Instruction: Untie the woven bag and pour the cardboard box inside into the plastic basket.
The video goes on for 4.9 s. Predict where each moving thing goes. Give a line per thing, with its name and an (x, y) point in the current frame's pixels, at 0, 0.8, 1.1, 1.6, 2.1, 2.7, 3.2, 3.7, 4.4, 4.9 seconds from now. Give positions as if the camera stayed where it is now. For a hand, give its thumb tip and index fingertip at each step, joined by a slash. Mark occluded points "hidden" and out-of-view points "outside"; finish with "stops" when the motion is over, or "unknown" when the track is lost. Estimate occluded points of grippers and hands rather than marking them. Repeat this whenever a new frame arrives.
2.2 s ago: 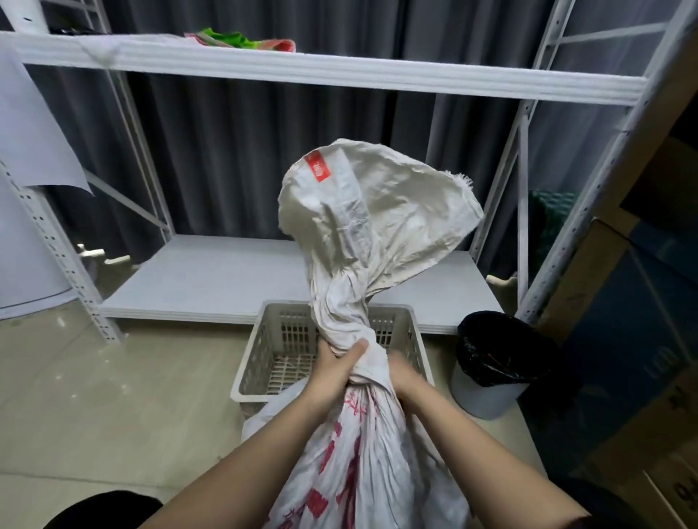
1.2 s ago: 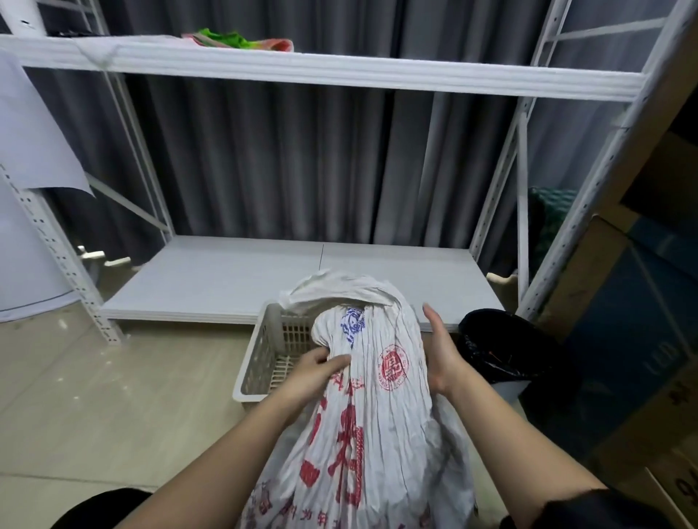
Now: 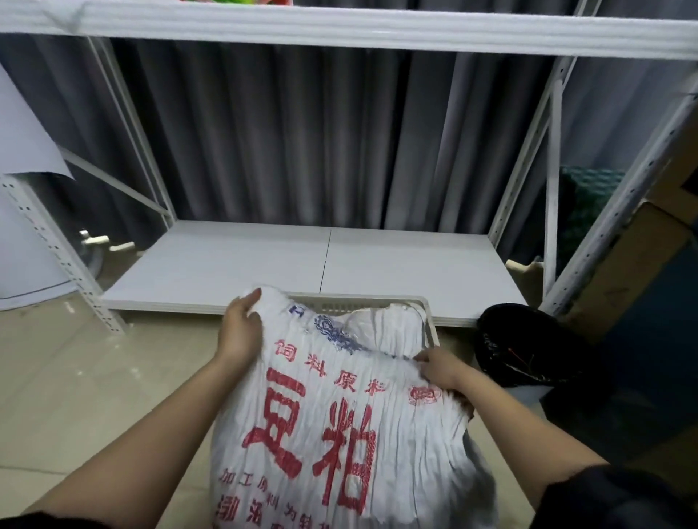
white woven bag with red print: (338, 425) (335, 422) (342, 439) (358, 487) (367, 485) (364, 465) (360, 459) (370, 422) (374, 383) (356, 343)
left hand: (249, 314)/(257, 292) (277, 366)/(268, 369) (280, 331)/(261, 322) (287, 453)/(268, 396) (274, 396)/(279, 403) (307, 361)/(278, 320) (289, 385)/(285, 387) (306, 293)/(307, 290) (336, 245)/(334, 240) (353, 296)/(335, 237)
right hand: (421, 365)/(414, 367) (351, 385)/(348, 348) (363, 388)/(366, 360) (399, 389)/(402, 369) (441, 496)/(451, 501) (435, 322)/(426, 324) (417, 328)/(419, 329) outside/(365, 505) (429, 234)/(444, 254) (426, 212)/(431, 226)

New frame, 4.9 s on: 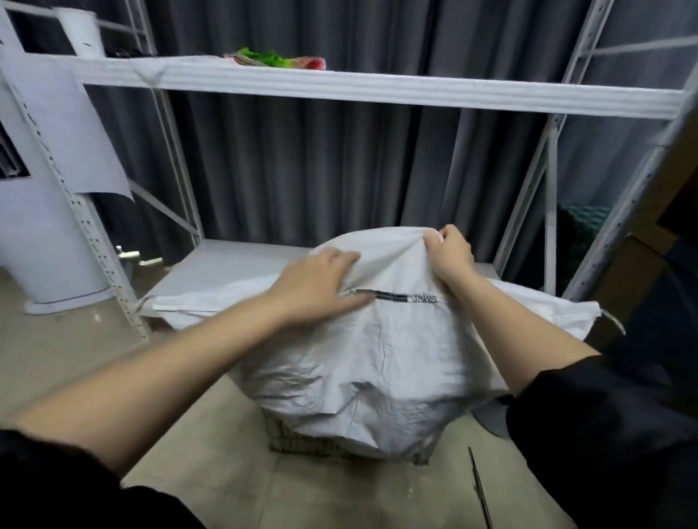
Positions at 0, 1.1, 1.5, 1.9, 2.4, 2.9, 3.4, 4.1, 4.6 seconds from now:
white woven bag with red print: (371, 338) (343, 350) (374, 312) (386, 330) (372, 273) (377, 252) (368, 308) (373, 328) (370, 330)
left hand: (371, 295)/(357, 250) (328, 296)/(319, 299) (295, 298)/(299, 257) (275, 270)/(282, 277) (268, 190)/(272, 201) (280, 153)/(278, 134) (289, 248)/(290, 245) (323, 311)/(334, 251) (325, 247)/(335, 232)
right hand: (431, 234)/(435, 245) (345, 338)/(353, 286) (469, 245)/(466, 239) (449, 305)/(455, 276) (487, 207)/(475, 203) (500, 169)/(497, 146) (446, 238)/(435, 241) (415, 257)/(419, 255) (388, 300)/(399, 279)

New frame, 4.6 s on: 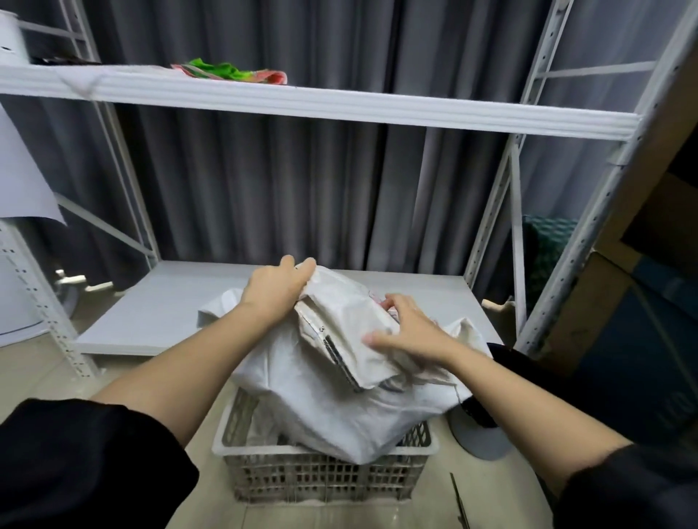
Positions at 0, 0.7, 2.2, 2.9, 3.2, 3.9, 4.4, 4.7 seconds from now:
white woven bag with red print: (344, 371) (342, 373) (348, 322) (340, 345) (329, 355) (335, 374) (332, 319) (337, 312)
left hand: (290, 280)/(301, 262) (318, 367)/(297, 307) (273, 232)/(288, 212) (273, 235)/(285, 239) (282, 253)/(295, 263) (277, 338)/(270, 298) (256, 252)/(241, 229) (256, 235)/(241, 210)
right hand: (361, 338)/(373, 311) (398, 340)/(388, 322) (433, 236)/(419, 221) (404, 303)/(404, 256) (381, 325)/(392, 250) (395, 342)/(394, 300) (431, 258)/(438, 243) (449, 236)/(452, 224)

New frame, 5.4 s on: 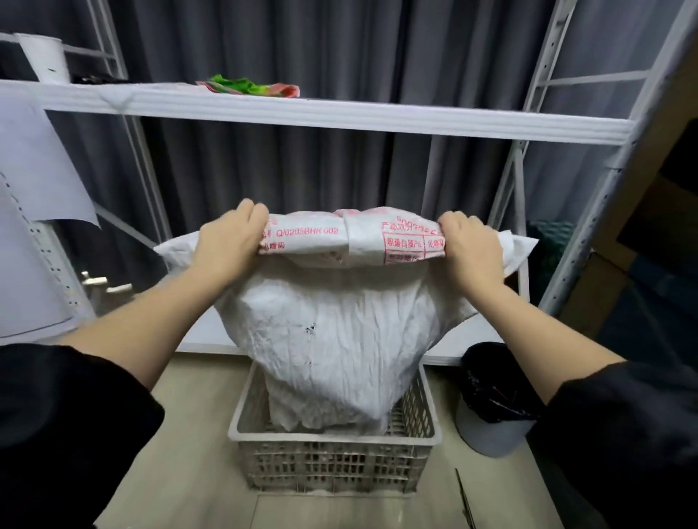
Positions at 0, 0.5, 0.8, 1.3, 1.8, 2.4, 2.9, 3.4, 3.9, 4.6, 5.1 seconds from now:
white woven bag with red print: (340, 311) (347, 341) (355, 345) (349, 350) (348, 304) (337, 285) (343, 324) (365, 345) (343, 340) (341, 290) (357, 303)
left hand: (251, 242)/(251, 226) (300, 330)/(303, 268) (298, 308)/(291, 282) (281, 337)/(279, 292) (278, 248)/(271, 238) (266, 222)/(253, 196) (296, 300)/(286, 253) (314, 337)/(304, 292) (295, 300)/(294, 282) (270, 218)/(265, 195) (278, 236)/(273, 214)
right hand: (451, 241)/(451, 234) (442, 281)/(441, 275) (417, 328)/(420, 299) (390, 319)/(409, 299) (423, 251)/(435, 238) (425, 229)/(440, 206) (426, 269)/(421, 244) (413, 335)/(416, 296) (403, 329)/(409, 291) (423, 235)/(434, 216) (440, 236)/(442, 219)

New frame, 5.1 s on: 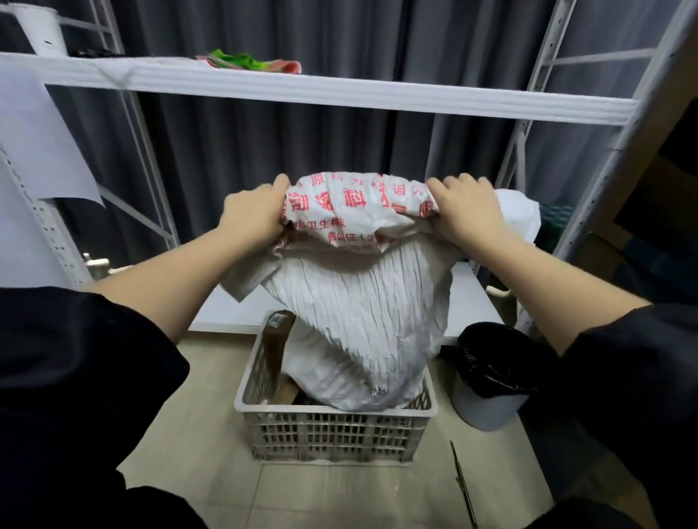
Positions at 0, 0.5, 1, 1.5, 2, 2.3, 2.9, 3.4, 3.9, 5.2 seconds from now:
white woven bag with red print: (360, 278) (359, 239) (361, 214) (379, 294) (382, 311) (379, 327) (346, 226) (330, 203) (290, 207) (152, 310)
plain taped cardboard box: hidden hidden hidden hidden hidden hidden hidden (473, 386) (386, 491) (386, 491)
large DUO HAO cardboard box: hidden hidden (348, 395) hidden hidden hidden (377, 375) (381, 361) stops
left hand: (283, 213)/(278, 191) (262, 157)/(259, 127) (255, 129)/(240, 86) (320, 243)/(311, 182) (304, 263)/(299, 241) (283, 278)/(308, 258) (260, 133)/(258, 122) (217, 95)/(212, 79) (205, 122)/(196, 52) (143, 249)/(123, 232)
right hand: (441, 214)/(443, 197) (441, 158)/(448, 136) (450, 119)/(452, 89) (438, 212)/(436, 193) (401, 270)/(402, 220) (410, 313)/(412, 253) (397, 187)/(400, 169) (390, 166)/(389, 146) (361, 174)/(361, 155) (306, 267)/(303, 228)

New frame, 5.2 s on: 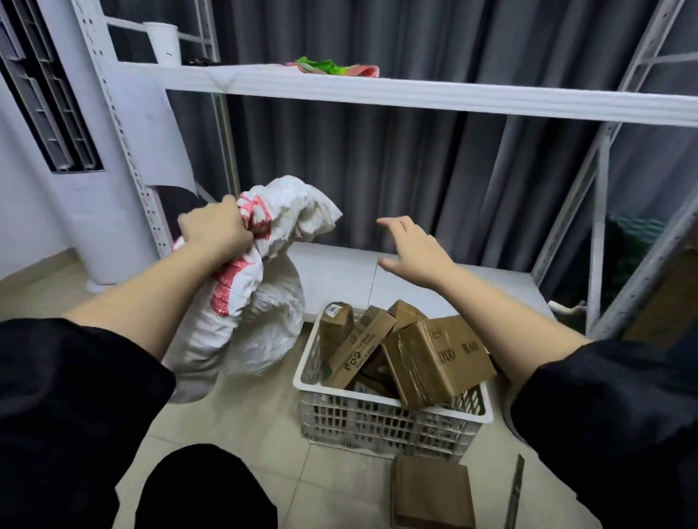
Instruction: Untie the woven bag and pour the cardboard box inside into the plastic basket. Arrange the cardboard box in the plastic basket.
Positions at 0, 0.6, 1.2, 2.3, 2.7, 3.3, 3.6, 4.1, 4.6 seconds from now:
white woven bag with red print: (245, 284) (284, 391) (262, 407) (267, 389) stops
plain taped cardboard box: (432, 493) (432, 493) (432, 493) (413, 488) (360, 443) (353, 356) (358, 371) (363, 370) (364, 368)
large DUO HAO cardboard box: (438, 360) (438, 360) (438, 360) (438, 360) (438, 360) (437, 355) (440, 351) (454, 353) (454, 350)
left hand: (243, 230)/(229, 215) (283, 345)/(256, 336) (284, 393)/(247, 371) (389, 461)/(373, 477) (357, 397)/(334, 397) (335, 326)/(317, 327) (349, 339)/(318, 345) (360, 371)/(341, 340) (362, 357)/(340, 332)
right hand: (381, 258)/(380, 221) (427, 381)/(428, 387) (381, 448)/(387, 451) (443, 466)/(459, 490) (388, 439)/(373, 463) (411, 352)/(436, 330) (433, 368)/(453, 330) (478, 397)/(478, 347) (462, 337)/(476, 340)

